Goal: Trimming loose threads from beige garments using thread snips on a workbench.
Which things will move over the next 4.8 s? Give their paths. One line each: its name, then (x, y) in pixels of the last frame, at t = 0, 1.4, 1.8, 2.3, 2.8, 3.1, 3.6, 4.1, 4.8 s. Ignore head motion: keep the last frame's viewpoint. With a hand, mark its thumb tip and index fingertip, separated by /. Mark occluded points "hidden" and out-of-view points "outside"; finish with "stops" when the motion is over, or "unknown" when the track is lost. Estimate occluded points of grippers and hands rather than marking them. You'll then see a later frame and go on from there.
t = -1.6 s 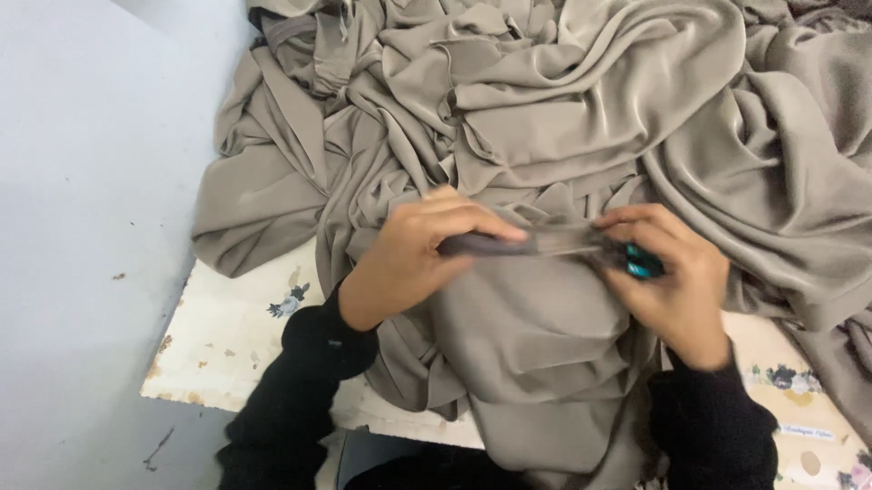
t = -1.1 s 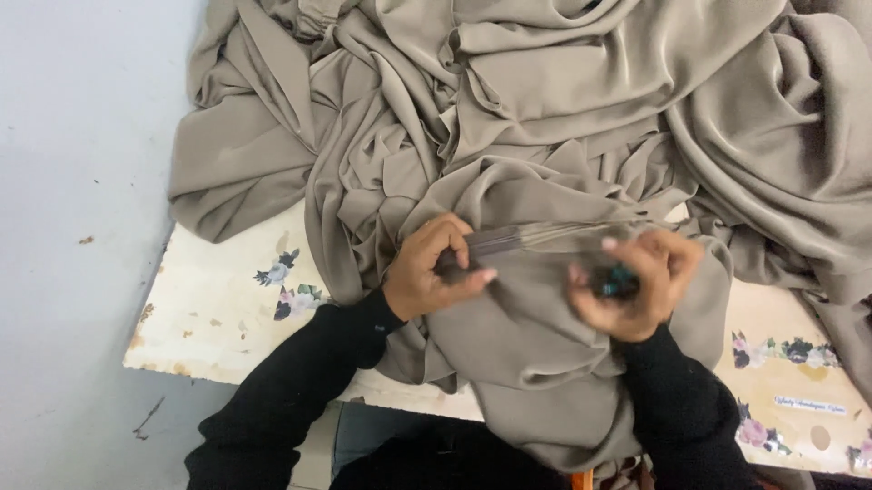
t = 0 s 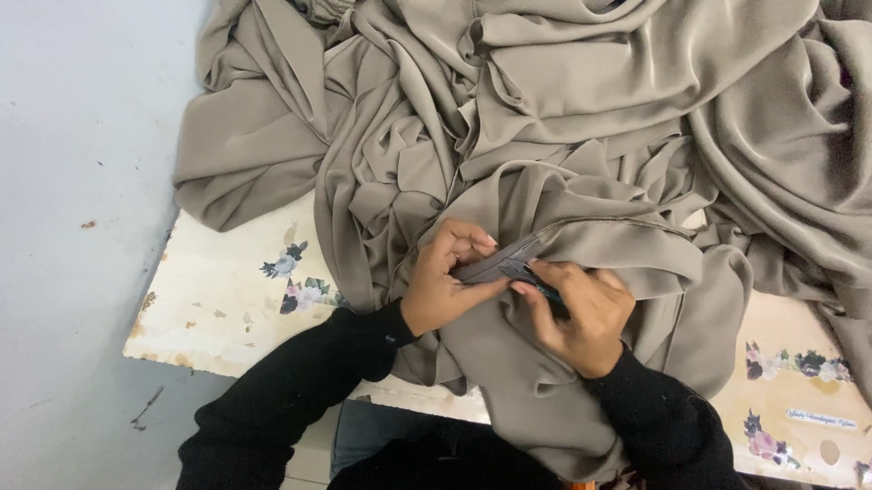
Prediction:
teal and black thread snips: (534, 279) hidden (625, 300) (587, 304) (578, 280) (580, 282) (561, 291) (554, 287) (545, 291)
left hand: (512, 277)/(490, 242) (468, 266)/(479, 262) (491, 263)/(493, 234) (496, 261)/(498, 241) (512, 272)/(523, 247) (502, 266)/(502, 259) (512, 282)/(503, 237) (517, 290)/(505, 240) (516, 290)/(507, 239)
right hand: (519, 285)/(529, 269) (592, 300)/(577, 299) (610, 252)/(601, 252) (565, 282)/(591, 261) (550, 270)/(565, 239) (559, 275)/(578, 254) (539, 288)/(551, 270) (542, 285)/(547, 273) (534, 290)/(541, 281)

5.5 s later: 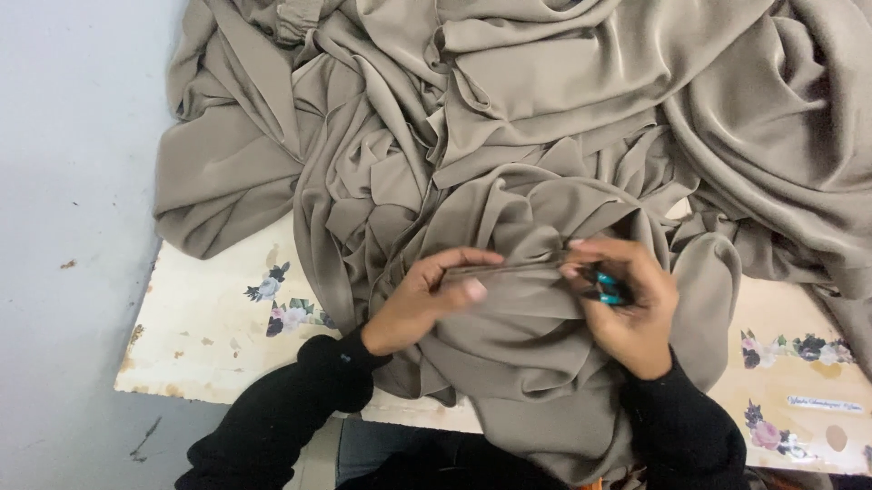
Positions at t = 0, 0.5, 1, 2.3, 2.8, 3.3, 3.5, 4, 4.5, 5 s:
teal and black thread snips: (602, 286) (530, 287) (523, 287) (530, 318) (527, 319) (544, 305) (542, 322) (517, 299) (674, 300) (630, 297)
beige garment: (542, 313) (530, 313) (526, 314) (514, 315) (518, 314) (530, 321) (529, 319) (521, 318) (540, 320) (552, 361)
left hand: (480, 290)/(503, 261) (480, 268)/(494, 274) (481, 272)/(497, 281) (457, 315)/(481, 331) (467, 345)/(474, 344) (470, 280)/(457, 265) (461, 278)/(453, 256) (478, 300)/(475, 266) (396, 316)/(380, 288) (411, 353)/(390, 307)
right hand: (567, 268)/(580, 246) (526, 292)/(534, 277) (519, 296)/(525, 278) (513, 319)/(533, 310) (512, 321)/(521, 314) (521, 311)/(535, 284) (527, 320)/(540, 302) (518, 302)/(522, 293) (625, 296)/(642, 260) (567, 301)/(601, 257)

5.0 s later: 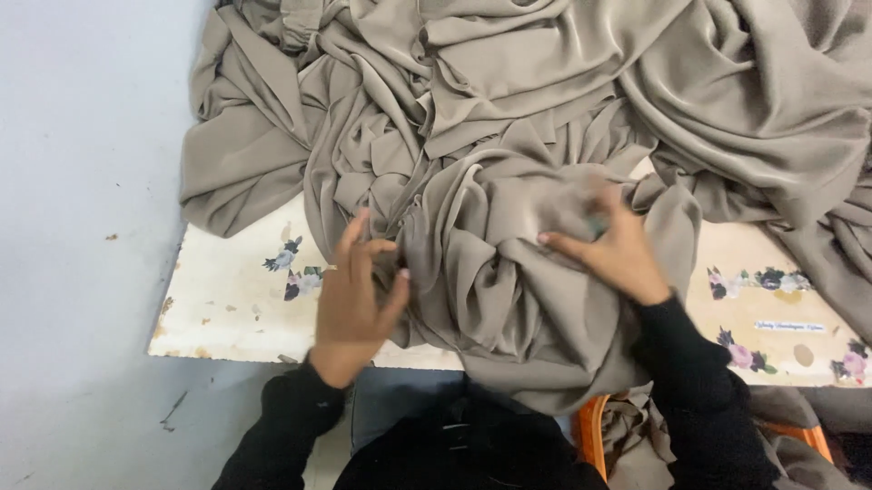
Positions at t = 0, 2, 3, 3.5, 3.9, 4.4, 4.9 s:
teal and black thread snips: (597, 223) outside hidden hidden (740, 89) (531, 179) (484, 240)
beige garment: (552, 61) (548, 20) (428, 182) (556, 8) (596, 86) (596, 86) (570, 114)
left hand: (413, 276)/(393, 242) (454, 23)/(447, 0) (136, 40)/(161, 12) (513, 248)/(489, 268) (465, 346)/(502, 299) (472, 178)/(491, 170) (477, 197)/(476, 164)
right hand: (544, 232)/(570, 194) (838, 347)/(828, 313) unknown

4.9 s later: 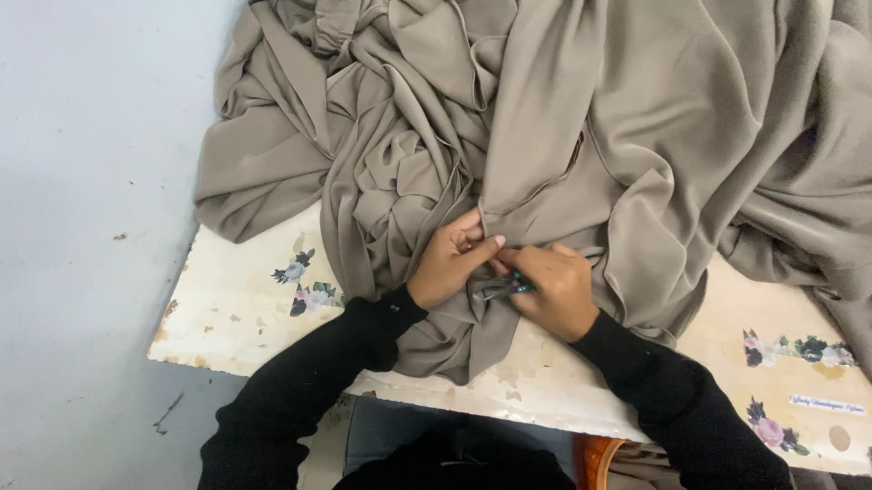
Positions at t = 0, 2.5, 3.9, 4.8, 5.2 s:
teal and black thread snips: (507, 286) (796, 202) (575, 227) (610, 221) (549, 231)
beige garment: (613, 157) (480, 175) (466, 185) (465, 189) (455, 198)
left hand: (504, 238)/(506, 201) outside (529, 236)/(523, 212) (535, 233)/(489, 231) (529, 245)/(485, 234)
right hand: (498, 275)/(501, 261) (718, 201)/(734, 175) (565, 229)/(572, 216) (598, 219)/(594, 208) (552, 234)/(556, 222)

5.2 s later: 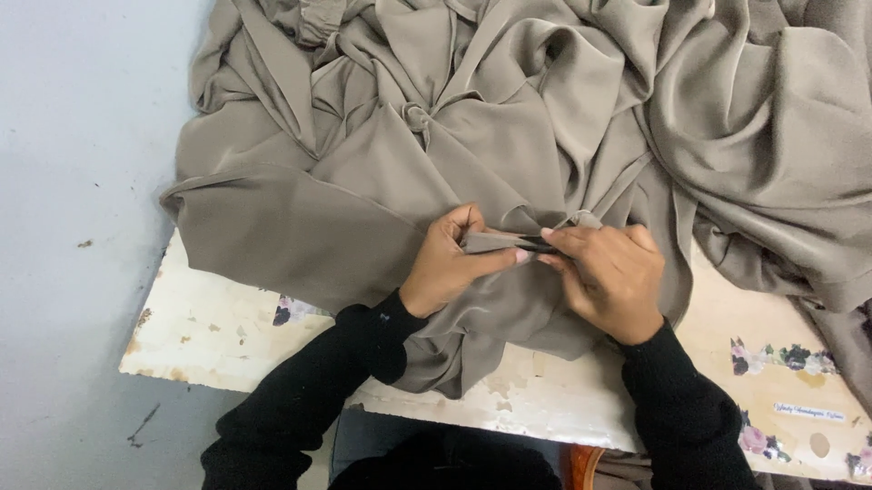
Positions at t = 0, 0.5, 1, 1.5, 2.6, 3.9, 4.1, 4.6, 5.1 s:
teal and black thread snips: (540, 245) (533, 246) (524, 247) (609, 241) (547, 240) (537, 243) (584, 243) (598, 245) (556, 245)
left hand: (519, 257)/(473, 245) (517, 261)/(476, 247) (528, 264)/(487, 254) (522, 263)/(489, 259) (527, 273)/(493, 249) (532, 277)/(505, 254) (542, 279)/(513, 251) (523, 259)/(486, 248) (523, 264)/(490, 245)
right hand: (543, 248)/(547, 236) (553, 243)/(545, 241) (553, 249)/(536, 240) (568, 241)/(574, 237) (553, 241)/(556, 237) (557, 244)/(549, 241) (553, 246)/(572, 219) (566, 241)/(577, 240) (547, 249)/(554, 236)

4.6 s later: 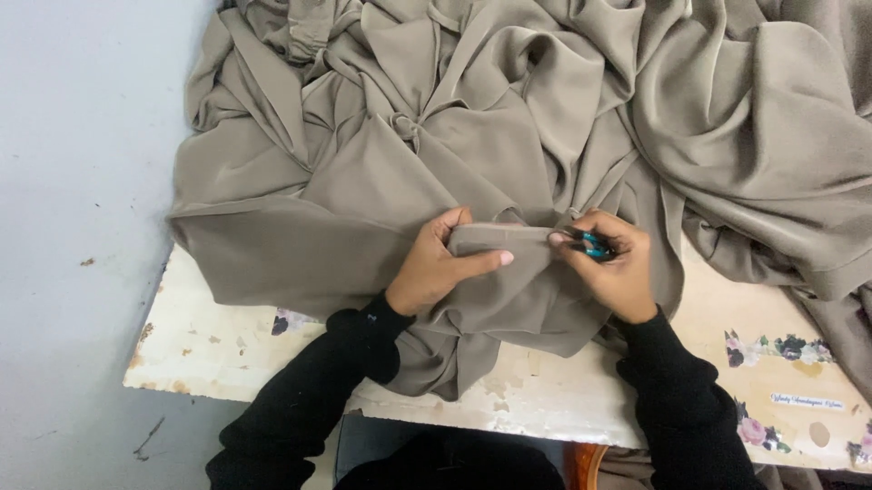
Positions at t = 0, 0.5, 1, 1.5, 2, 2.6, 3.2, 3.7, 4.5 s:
teal and black thread snips: (586, 244) (542, 246) (536, 243) (521, 244) (515, 247) (542, 250) (557, 237) (532, 246) (528, 247)
left hand: (510, 261)/(475, 251) (512, 265)/(478, 248) (510, 268)/(479, 249) (511, 269)/(483, 251) (513, 272)/(485, 255) (512, 274)/(485, 262) (514, 260)/(488, 247) (519, 270)/(490, 255) (521, 276)/(493, 260)
right hand: (554, 241)/(565, 240) (534, 250)/(540, 237) (541, 243)/(541, 238) (532, 244)/(532, 238) (527, 245)/(526, 238) (532, 261)/(535, 245) (539, 242)/(550, 223) (533, 247)/(537, 237) (539, 251)/(540, 244)

